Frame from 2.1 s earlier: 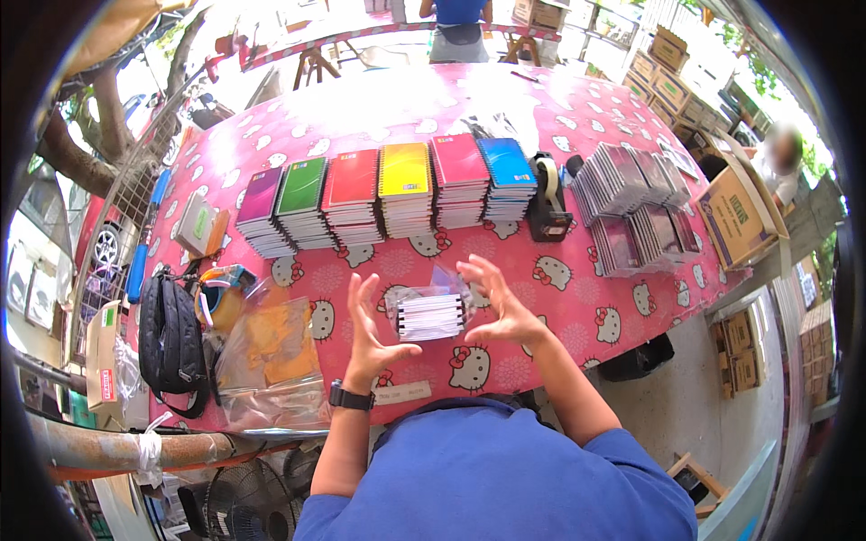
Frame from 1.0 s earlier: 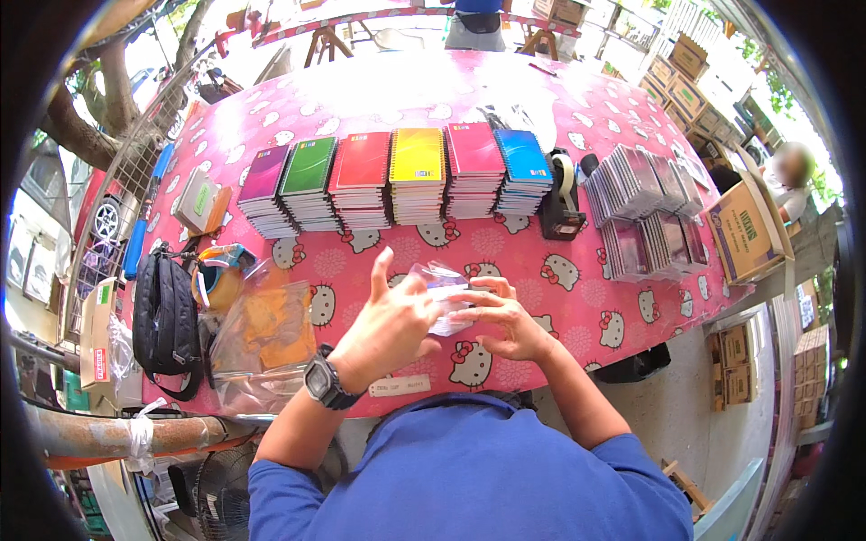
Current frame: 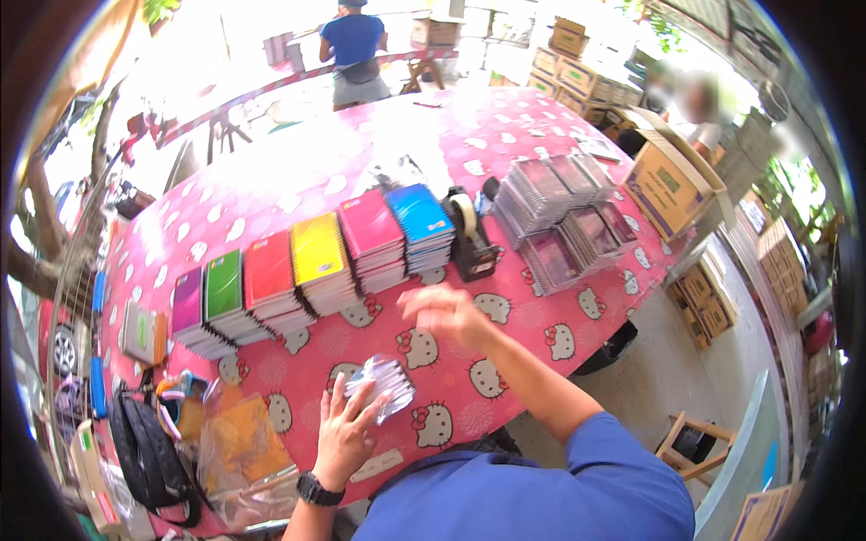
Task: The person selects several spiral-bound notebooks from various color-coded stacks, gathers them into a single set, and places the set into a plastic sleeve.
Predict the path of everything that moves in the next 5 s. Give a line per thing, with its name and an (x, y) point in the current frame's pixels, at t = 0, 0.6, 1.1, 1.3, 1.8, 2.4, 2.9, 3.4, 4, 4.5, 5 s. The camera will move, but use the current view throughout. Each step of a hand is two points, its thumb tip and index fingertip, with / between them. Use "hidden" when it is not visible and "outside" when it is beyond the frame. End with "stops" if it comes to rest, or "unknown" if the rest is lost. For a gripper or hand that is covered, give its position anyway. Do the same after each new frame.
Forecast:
plastic-wrapped notebook bundle: (382, 388) (379, 385) (390, 382) (377, 389) (381, 387) (378, 397) (385, 400) (379, 403) (378, 401) (376, 410) (387, 404)
left hand: (368, 432)/(390, 395) (374, 429)/(384, 395) (390, 435)/(395, 388) (389, 443)/(393, 391) (390, 446)/(396, 392) (399, 414)/(390, 402) (367, 371)/(359, 363) (378, 396)/(360, 364) (383, 397)/(377, 383) (387, 414)/(359, 389) (420, 432)/(402, 398)
right hand: (431, 322)/(419, 309) (483, 255)/(485, 258) (418, 341)/(425, 348) (399, 367)/(410, 370) (390, 387)/(411, 358) (413, 401)/(404, 384) (382, 372)/(377, 361) (413, 415)/(379, 377) (390, 406)/(403, 400) (387, 386)/(396, 380) (492, 228)/(499, 235)

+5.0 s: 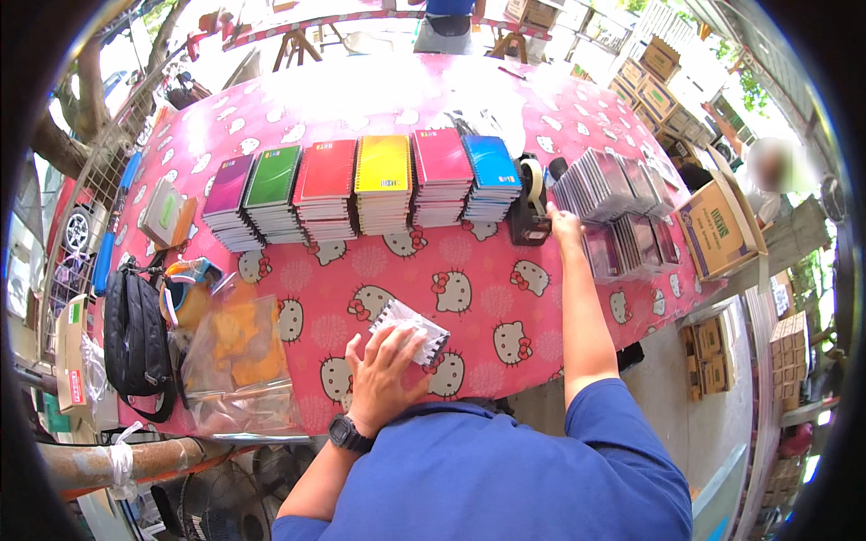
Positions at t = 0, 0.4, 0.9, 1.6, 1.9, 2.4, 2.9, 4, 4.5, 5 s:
plastic-wrapped notebook bundle: (411, 334) (407, 337) (407, 333) (409, 337) (438, 322) (625, 257) (593, 242) stops
clear plastic sleeve: (237, 365) (237, 365) (237, 365) (237, 365) (237, 365) (237, 365) (234, 366) (247, 338) (254, 334) (369, 311)
left hand: (427, 376)/(420, 336) (426, 377)/(418, 339) (423, 379)/(420, 332) (405, 374)/(433, 319) (434, 306)/(386, 258) (318, 320)/(310, 308) (255, 334)/(244, 340) (301, 308)/(290, 315) (266, 312)/(267, 316) (414, 325)/(418, 314)
right hand: (541, 202)/(545, 212) (529, 238)/(528, 244) (412, 328)/(428, 307) (410, 319)/(411, 321) (428, 364)/(450, 299) (605, 247)/(620, 233) (427, 295)/(420, 289) (413, 333)/(409, 328) (397, 341)/(391, 336) (447, 291)/(442, 277)

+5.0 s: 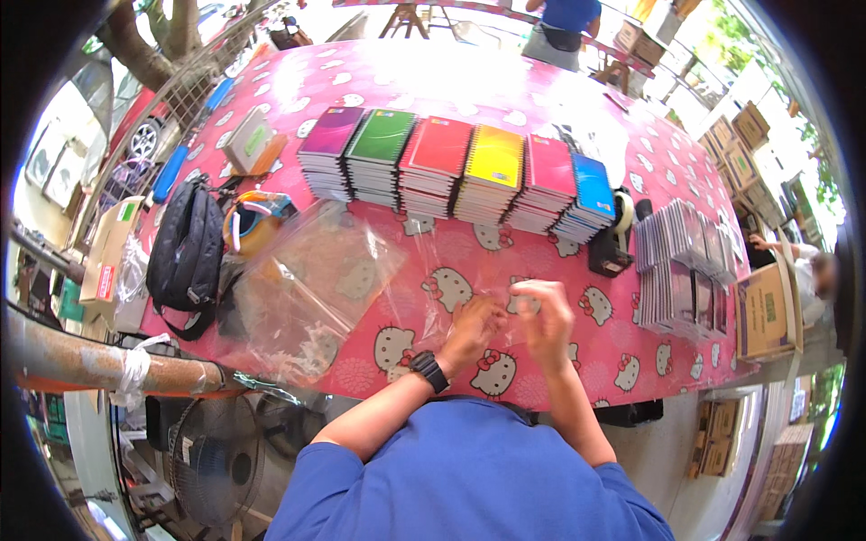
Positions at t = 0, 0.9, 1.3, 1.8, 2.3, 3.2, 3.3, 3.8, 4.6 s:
purple spiral notebook: (332, 130) (332, 130) (332, 130) (332, 130) (346, 123) (457, 278) (461, 289) (455, 291) (447, 287)
green spiral notebook: (380, 137) (380, 137) (380, 137) (380, 137) (380, 137) (380, 137) (385, 134) (487, 299) (476, 301)
left hand: (490, 318)/(498, 309) (400, 314)/(398, 287) (488, 294)/(490, 265) (493, 321)/(497, 303) (443, 287)/(431, 259) (453, 286)/(450, 269) (459, 297)/(456, 277) (461, 291)/(468, 283) (460, 303)/(457, 289)
right hand: (536, 297)/(535, 282) (500, 328)/(504, 293) (499, 326)/(504, 288) (357, 175)/(351, 164) (312, 168)/(310, 150) (384, 163)/(389, 141) (381, 163)/(378, 151) (490, 265)/(489, 259) (414, 154)/(413, 143)

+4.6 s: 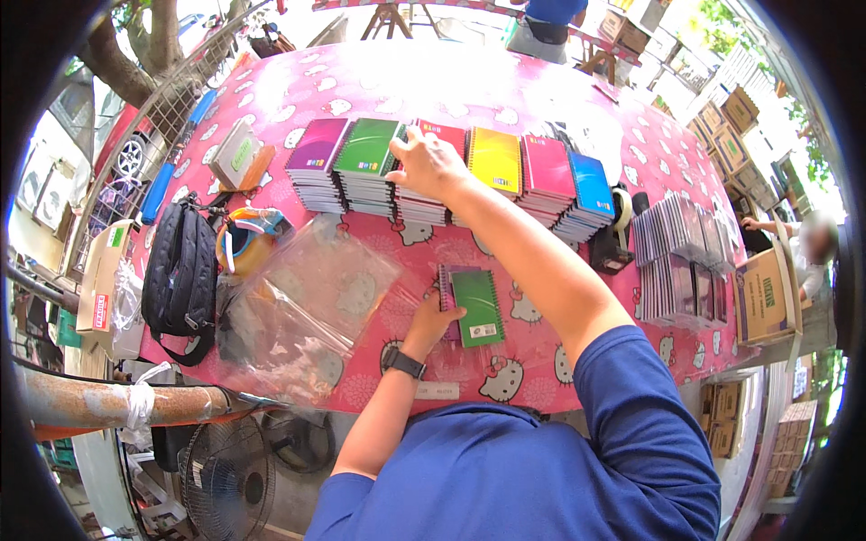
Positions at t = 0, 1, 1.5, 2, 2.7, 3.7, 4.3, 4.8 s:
green spiral notebook: (476, 307) (486, 339) stops
red spiral notebook: (436, 151) (472, 296) (474, 297) (502, 308) (500, 301) hidden hidden hidden
yellow spiral notebook: (495, 160) (495, 154) (496, 156) (474, 297) (470, 298) (475, 296) (506, 302) (499, 300)
pink spiral notebook: (548, 168) (548, 168) (548, 168) (548, 168) (542, 168) (556, 158) (471, 297) (465, 297)
right hand: (404, 162)/(402, 150) (476, 190)/(470, 158) (520, 178)/(515, 166) (482, 268)/(477, 249) (534, 198)/(535, 171) (573, 176)/(587, 182) (595, 193)/(615, 196) (599, 202)/(606, 198)

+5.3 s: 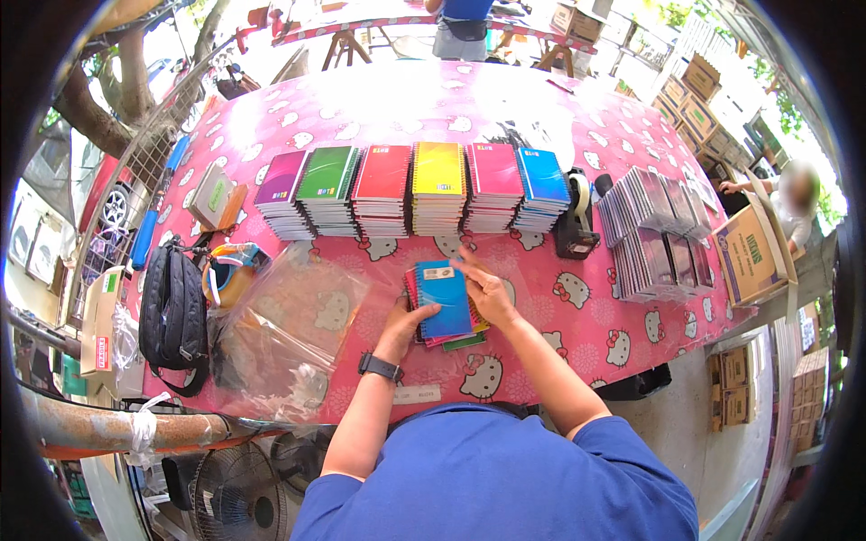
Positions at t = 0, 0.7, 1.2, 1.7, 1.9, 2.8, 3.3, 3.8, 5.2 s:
clear plastic sleeve: (447, 306) (447, 306) (447, 306) (447, 306) (447, 306) (447, 306) (447, 306) (476, 311) (488, 302)
blue spiral notebook: (442, 300) (455, 320) (453, 331) (440, 310) (445, 312) (458, 304) hidden hidden hidden
blue spiral notebook: (543, 174) (543, 174) (543, 174) (543, 174) (543, 174) (464, 324) (463, 330) (449, 299) (448, 299)
left hand: (427, 297)/(429, 292) (439, 334)/(424, 289) (451, 337)/(427, 299) (446, 305)/(431, 294) (449, 305)/(429, 302) (455, 330)/(429, 293) (463, 335)/(436, 299) (452, 301)/(440, 295) (422, 297)/(408, 283)
right hand: (464, 285)/(458, 267) (456, 333)/(463, 282) (451, 338)/(457, 296) (515, 246)/(514, 222) (546, 202)/(553, 184) (467, 322)/(472, 274) (459, 338)/(465, 289) (516, 303)/(525, 290) (515, 313)/(522, 308)

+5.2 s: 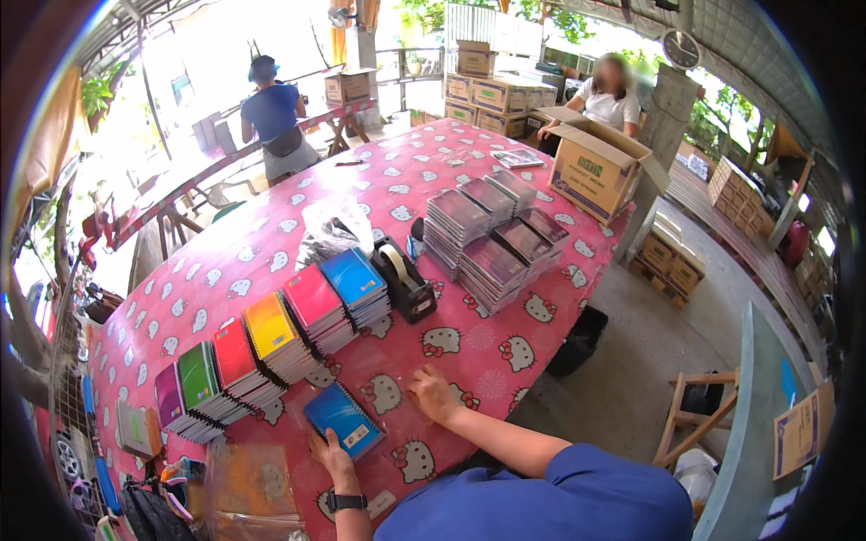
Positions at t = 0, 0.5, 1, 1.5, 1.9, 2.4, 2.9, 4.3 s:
clear plastic sleeve: (379, 399) (344, 420) (345, 422) (345, 422) (340, 425) stops
left hand: (326, 430)/(311, 424) (327, 414)/(310, 408) (353, 423)/(322, 415) (352, 422)/(319, 418) (322, 433)/(313, 426) (324, 434)/(303, 428) (343, 452)/(327, 437) (355, 448)/(321, 427)
right hand: (406, 391)/(409, 384) (373, 428)/(359, 413) (343, 397)/(347, 388) (348, 403)/(354, 393) (351, 422)/(341, 391) (350, 431)/(332, 400) (335, 430)/(333, 417) (385, 447)/(334, 412)

